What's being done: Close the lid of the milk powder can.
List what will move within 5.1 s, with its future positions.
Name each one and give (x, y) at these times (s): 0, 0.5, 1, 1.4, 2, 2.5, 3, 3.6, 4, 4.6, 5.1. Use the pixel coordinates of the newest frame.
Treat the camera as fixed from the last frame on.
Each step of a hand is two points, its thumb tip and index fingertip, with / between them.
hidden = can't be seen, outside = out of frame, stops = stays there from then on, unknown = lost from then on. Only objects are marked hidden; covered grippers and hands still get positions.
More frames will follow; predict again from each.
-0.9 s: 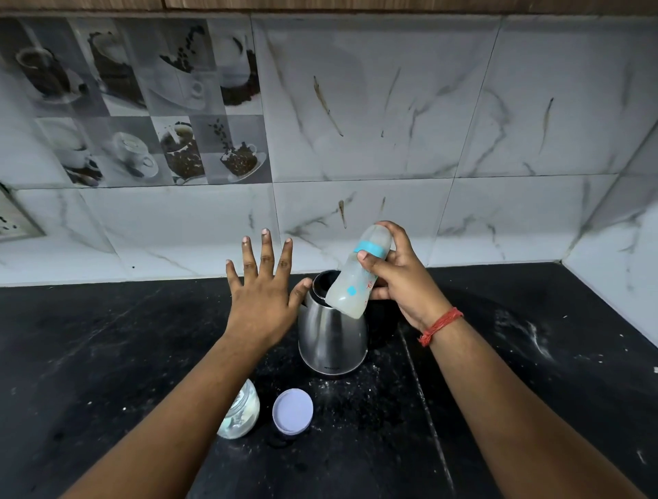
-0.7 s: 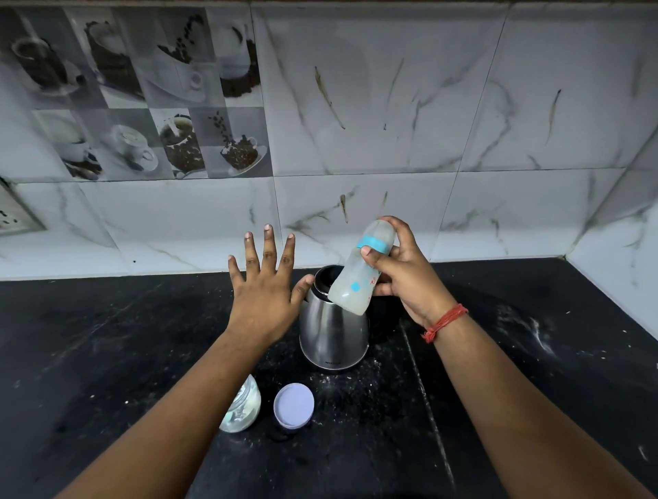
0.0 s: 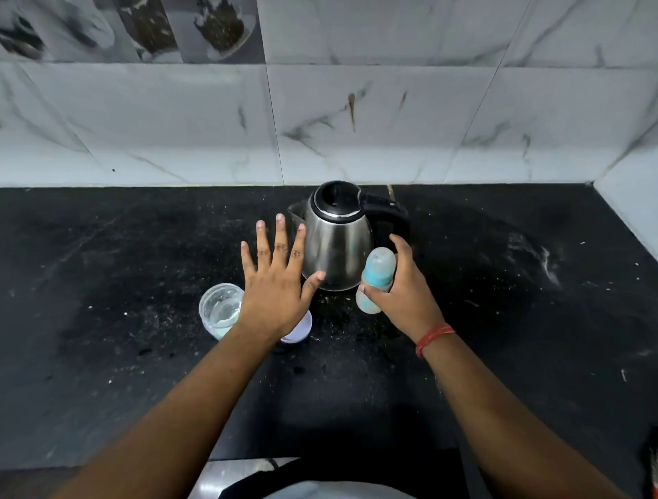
baby bottle with blue ring: (375, 280) (376, 295) (362, 291) stops
clear milk powder jar: (222, 311) (222, 311) (222, 311) (222, 311) (223, 310) (258, 297) (276, 295) (277, 292) (275, 305) (271, 283) (267, 285)
lavender jar lid: (298, 326) (298, 326) (298, 326) (298, 326) (296, 309) (288, 263) (296, 281) (294, 265) (298, 275) (291, 259) (285, 260)
left hand: (320, 270)/(298, 228) (321, 275)/(301, 236) (256, 270)/(227, 229) (229, 320)/(181, 272) (249, 338)/(221, 292) (283, 320)/(251, 269) (299, 317)/(280, 257) (301, 311)/(276, 252) (291, 319)/(285, 262) (296, 308)/(277, 252) (295, 304)/(274, 252)
right hand: (361, 288)/(389, 237) (359, 307)/(387, 264) (290, 285)/(291, 259) (268, 341)/(268, 298) (271, 321)/(275, 289) (268, 281)/(295, 269) (293, 302)/(271, 253) (267, 278)/(298, 247) (281, 300)/(262, 250) (261, 276)/(277, 234) (256, 265)/(268, 243)

